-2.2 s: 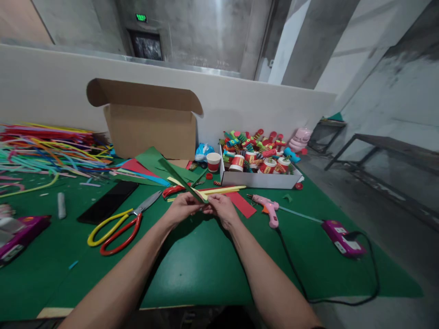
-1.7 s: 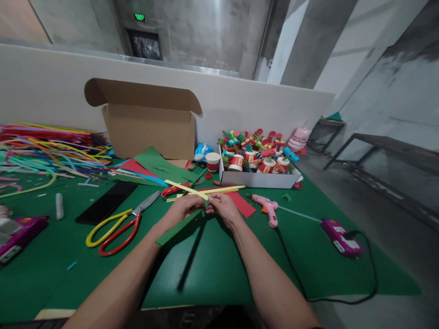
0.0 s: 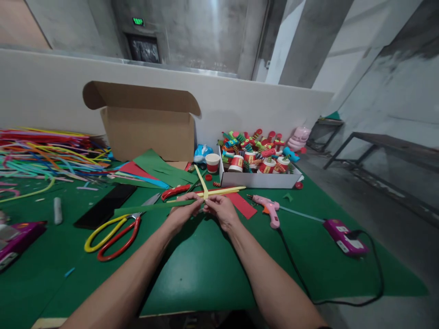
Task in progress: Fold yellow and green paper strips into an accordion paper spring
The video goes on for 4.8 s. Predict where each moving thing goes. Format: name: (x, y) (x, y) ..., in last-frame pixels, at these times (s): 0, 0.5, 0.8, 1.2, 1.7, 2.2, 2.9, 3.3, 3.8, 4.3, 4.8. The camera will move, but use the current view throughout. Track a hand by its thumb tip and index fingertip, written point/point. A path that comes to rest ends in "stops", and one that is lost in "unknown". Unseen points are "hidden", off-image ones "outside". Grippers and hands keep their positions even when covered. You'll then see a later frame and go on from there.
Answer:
yellow and green folded paper strips: (204, 197) (204, 196) (202, 196) (203, 196) (197, 193) (197, 193) (201, 197) stops
left hand: (205, 198)/(201, 203) (204, 197)/(200, 199) (203, 197)/(200, 198) (204, 197)/(200, 199) (196, 193)/(193, 195) (196, 194)/(192, 198) (202, 194)/(198, 197) (207, 200)/(203, 201) (206, 198)/(201, 199) (207, 200)/(201, 203) (207, 200)/(198, 202)
right hand: (203, 199)/(205, 199) (203, 197)/(204, 195) (201, 198)/(205, 194) (201, 195)/(204, 197) (195, 200)/(198, 193) (199, 199)/(198, 196) (200, 197)/(202, 199) (202, 197)/(206, 198) stops

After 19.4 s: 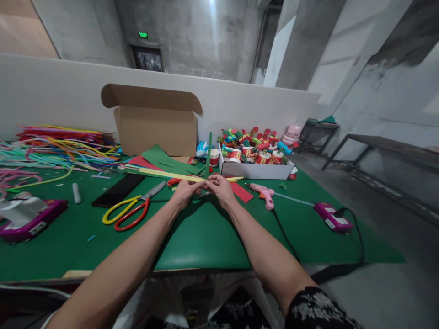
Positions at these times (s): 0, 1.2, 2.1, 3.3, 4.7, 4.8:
right hand: (204, 181)/(208, 179) (204, 180)/(207, 181) (203, 181)/(207, 184) (210, 174)/(212, 178) (205, 179)/(208, 182) (205, 179)/(207, 181)

